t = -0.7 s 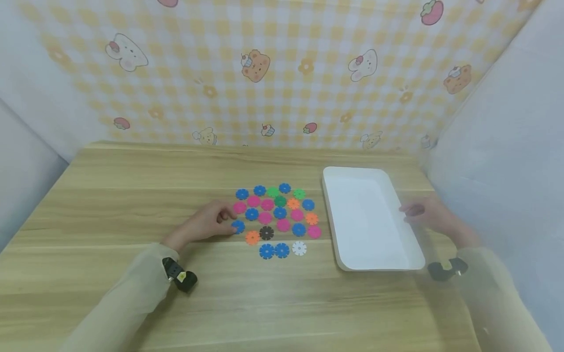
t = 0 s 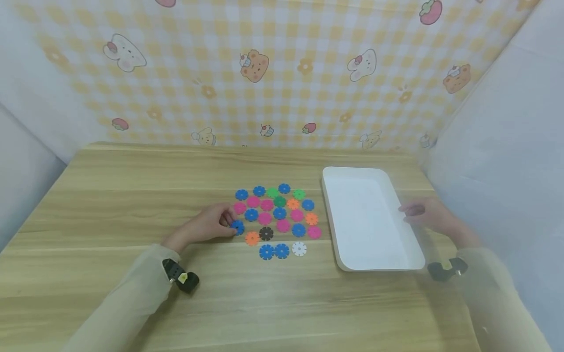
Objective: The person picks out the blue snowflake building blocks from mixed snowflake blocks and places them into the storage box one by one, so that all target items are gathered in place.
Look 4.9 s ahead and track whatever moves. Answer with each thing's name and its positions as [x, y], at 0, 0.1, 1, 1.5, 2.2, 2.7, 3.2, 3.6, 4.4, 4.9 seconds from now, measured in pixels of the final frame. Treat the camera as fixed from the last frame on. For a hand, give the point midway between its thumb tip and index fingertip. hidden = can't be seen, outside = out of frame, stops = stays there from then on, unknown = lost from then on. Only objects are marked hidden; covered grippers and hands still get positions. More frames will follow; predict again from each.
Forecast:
blue snowflake block: [238, 228] [239, 228] [322, 228] [350, 236] [343, 238] stops
left hand: [231, 228] [233, 228] [320, 223] [350, 232] [345, 236] [345, 235] [343, 235] [343, 220] [309, 206] [307, 206]

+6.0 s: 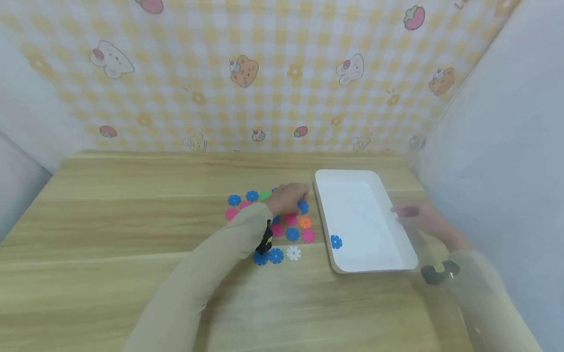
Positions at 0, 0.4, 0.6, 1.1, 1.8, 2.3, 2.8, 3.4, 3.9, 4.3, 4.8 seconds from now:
blue snowflake block: [303, 207] [305, 209] [312, 205] [337, 210] [334, 226] stops
blue snowflake block: [276, 190] [276, 190] [276, 190] [276, 190] [276, 190] [276, 190] [276, 190] [276, 190] [279, 192] [280, 192] [306, 190]
left hand: [301, 209] [303, 206] [311, 200] [337, 206] [335, 222] [333, 222] [323, 200] [274, 191] [274, 194] [277, 193] [303, 188]

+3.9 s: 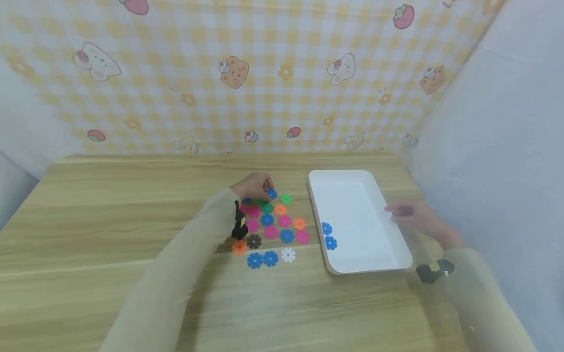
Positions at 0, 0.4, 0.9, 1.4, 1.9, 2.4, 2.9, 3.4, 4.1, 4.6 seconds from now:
blue snowflake block: [271, 194] [273, 194] [299, 192] [336, 208] [325, 211] [324, 214] stops
left hand: [267, 196] [270, 195] [296, 189] [335, 203] [327, 206] [325, 209] [324, 210] [317, 202] [288, 229] [285, 238]

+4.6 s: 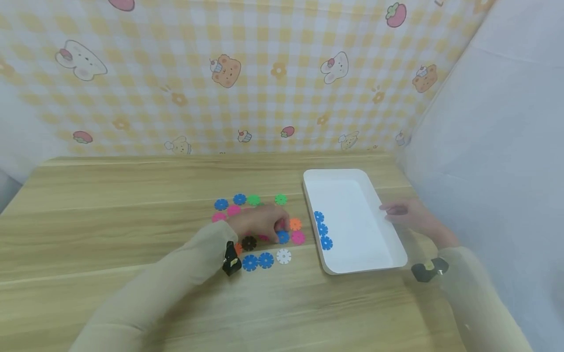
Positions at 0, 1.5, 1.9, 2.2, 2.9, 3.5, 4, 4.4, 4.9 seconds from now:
blue snowflake block: [283, 237] [286, 237] [304, 217] [316, 204] [321, 200] [315, 201] [316, 203] stops
left hand: [280, 239] [284, 233] [301, 212] [312, 199] [318, 195] [313, 194] [312, 195] [313, 197] [317, 189]

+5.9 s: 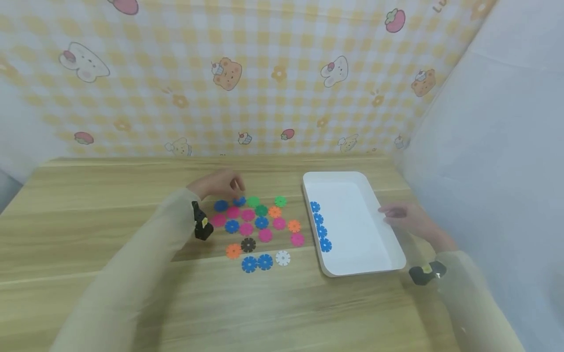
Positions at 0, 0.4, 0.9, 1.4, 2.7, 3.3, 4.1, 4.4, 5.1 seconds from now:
blue snowflake block: [240, 201] [240, 201] [242, 201] [246, 196] [318, 191] [314, 193] stops
left hand: [238, 194] [235, 201] [236, 201] [241, 191] [317, 186] [314, 188] [312, 190] [310, 187] [275, 181]

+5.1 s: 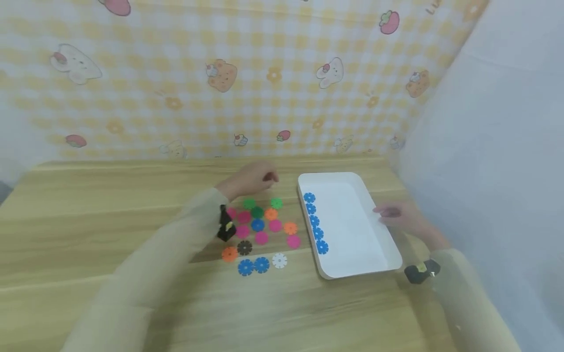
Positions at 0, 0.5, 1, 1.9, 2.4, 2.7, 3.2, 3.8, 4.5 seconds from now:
blue snowflake block: [218, 209] [218, 209] [217, 207] [301, 209] [335, 236] [335, 241] stops
left hand: [271, 183] [212, 206] [211, 208] [301, 206] [336, 233] [337, 238] [337, 239] [297, 221] [256, 227]

